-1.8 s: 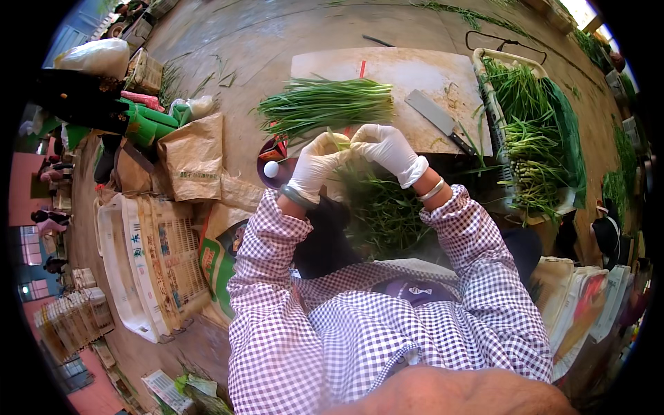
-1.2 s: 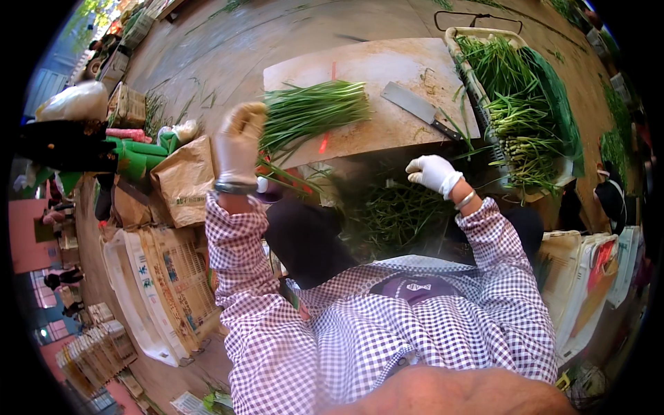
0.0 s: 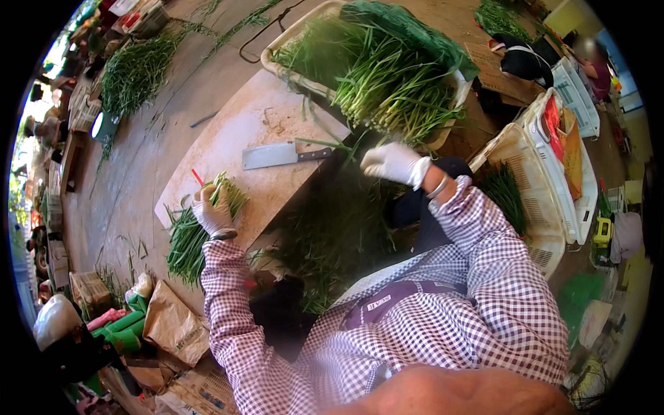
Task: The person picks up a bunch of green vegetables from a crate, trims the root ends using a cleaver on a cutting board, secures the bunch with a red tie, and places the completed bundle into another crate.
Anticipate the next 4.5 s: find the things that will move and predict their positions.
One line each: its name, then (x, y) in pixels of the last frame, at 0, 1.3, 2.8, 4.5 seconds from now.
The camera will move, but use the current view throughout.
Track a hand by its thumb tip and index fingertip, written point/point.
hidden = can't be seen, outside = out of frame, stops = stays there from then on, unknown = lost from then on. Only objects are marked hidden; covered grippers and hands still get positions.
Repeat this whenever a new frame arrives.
large bunch of long green vegetables: (382, 81) (367, 71) (307, 139) (242, 104)
left hand: (224, 189)/(216, 189) (356, 104)/(350, 101) (341, 233)/(334, 216) (257, 125)/(239, 111)
right hand: (367, 171)/(367, 167) (377, 122)/(376, 107) (320, 186)/(308, 174) (248, 153)/(233, 115)

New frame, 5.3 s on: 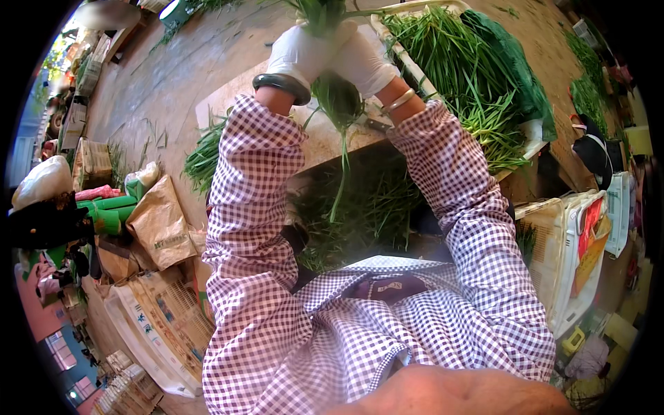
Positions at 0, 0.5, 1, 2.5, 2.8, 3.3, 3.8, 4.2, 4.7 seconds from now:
large bunch of long green vegetables: (330, 57) (334, 63) (349, 64) (488, 160) (463, 155) (482, 157) (476, 169) (469, 182) (480, 183)
left hand: (353, 28)/(328, 34) (361, 47)/(333, 18) (326, 122)/(308, 109) (377, 192)/(370, 163) (360, 204)/(391, 186) (357, 199)/(366, 203) (363, 186)/(403, 194) (393, 194)/(403, 187) (383, 217)/(390, 211)
right hand: (309, 51)/(310, 39) (320, 41)/(316, 39) (339, 34)/(339, 31) (578, 114)/(577, 97) (538, 108)/(534, 107) (554, 120)/(548, 121) (552, 124)/(547, 113) (544, 137)/(540, 121) (566, 137)/(562, 123)

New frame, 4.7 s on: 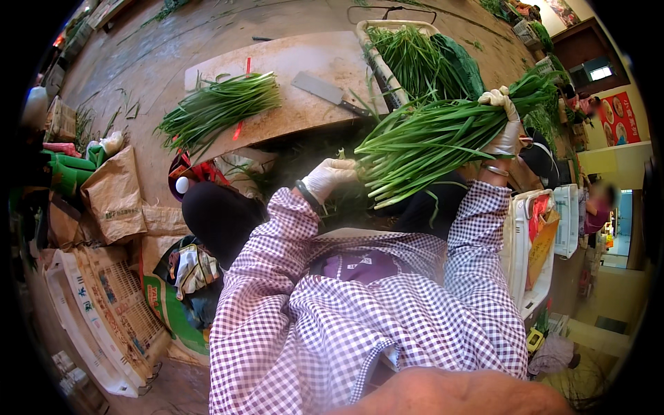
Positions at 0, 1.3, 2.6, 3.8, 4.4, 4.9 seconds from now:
large bunch of long green vegetables: (444, 138) (426, 139) (438, 133) (438, 135) (429, 134) (435, 134)
left hand: (356, 173)/(363, 170) (346, 153)/(380, 151) (324, 186)/(322, 184) (326, 171)/(327, 174) (361, 159)/(364, 157) (373, 172)/(372, 163)
right hand: (508, 99)/(505, 91) (480, 110)/(472, 110) (494, 110)/(488, 108) (490, 110)/(487, 108) (478, 104)/(477, 104) (483, 107)/(481, 107)

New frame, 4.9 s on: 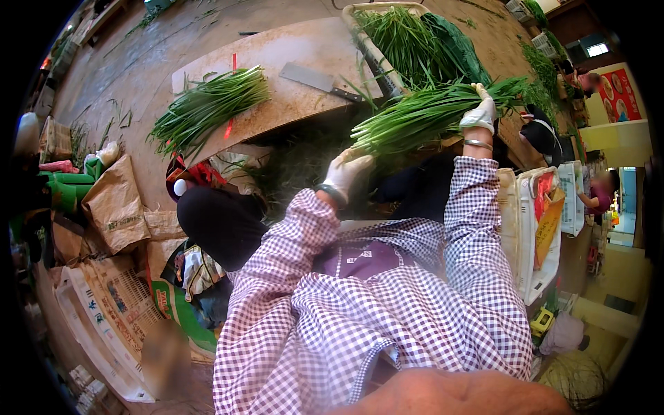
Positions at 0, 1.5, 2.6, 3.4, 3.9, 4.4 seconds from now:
large bunch of long green vegetables: (431, 114) (434, 106) (435, 111) (433, 124) (434, 122) (447, 128)
left hand: (369, 158)/(368, 149) (344, 168)/(349, 168) (355, 166)/(358, 165) (355, 177)/(359, 169) (339, 141)/(366, 142) (331, 187)/(329, 182)
right hand: (479, 84)/(477, 84) (491, 77)/(489, 77) (489, 80)/(486, 80) (488, 81)/(485, 78) (506, 90)/(506, 86) (523, 102)/(525, 98)

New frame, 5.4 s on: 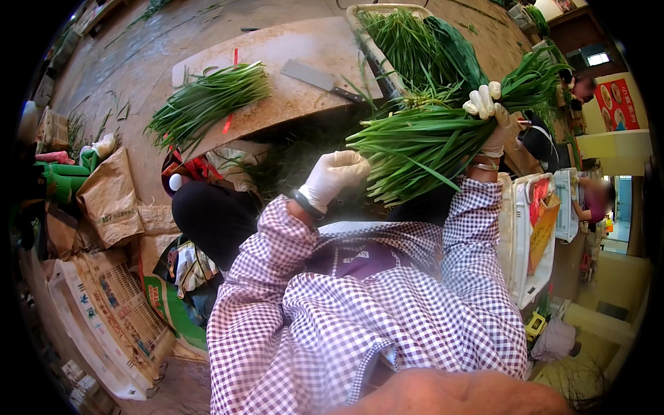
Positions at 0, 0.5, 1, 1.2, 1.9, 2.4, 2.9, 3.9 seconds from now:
large bunch of long green vegetables: (444, 137) (436, 137) (442, 137) (451, 146) (450, 169) (461, 179) (458, 180) (452, 176)
left hand: (366, 170)/(367, 173) (382, 171)/(378, 160) (343, 205)/(347, 204) (338, 179)/(341, 174) (356, 157)/(359, 159) (338, 168)/(330, 163) (350, 146)/(371, 153) (352, 158)/(350, 167)
right hand: (501, 107)/(497, 96) (485, 108)/(477, 95) (493, 113)/(487, 101) (504, 134)/(500, 121) (501, 169)/(499, 154) (518, 177)/(512, 169) (511, 192)/(511, 173) (513, 164)/(516, 150)

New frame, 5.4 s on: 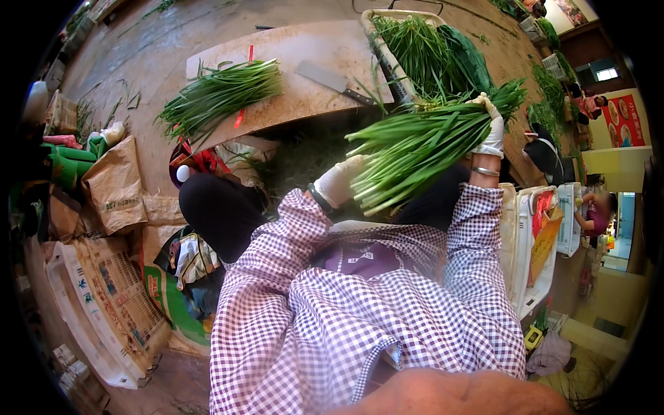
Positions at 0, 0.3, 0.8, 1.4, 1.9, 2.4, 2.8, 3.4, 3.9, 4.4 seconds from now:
large bunch of long green vegetables: (431, 140) (427, 141) (433, 140) (430, 140) (446, 127) (318, 85) (228, 155) (212, 174) (213, 178) (212, 192)
left hand: (360, 156)/(384, 155) (366, 159)/(376, 158) (363, 156)/(369, 146) (362, 157)/(366, 152) (340, 176)/(338, 153) (325, 103)/(329, 88) (186, 142)/(175, 139) (161, 173)/(158, 171) (158, 180)/(158, 176) (154, 204)/(153, 198)
right hand: (484, 97)/(480, 95) (481, 97)/(478, 92) (495, 99)/(492, 90) (493, 97)/(488, 89) (504, 89)/(501, 81) (330, 126)/(326, 90) (330, 176)/(330, 160) (320, 194)/(325, 188) (350, 172)/(349, 159) (321, 182)/(324, 178)

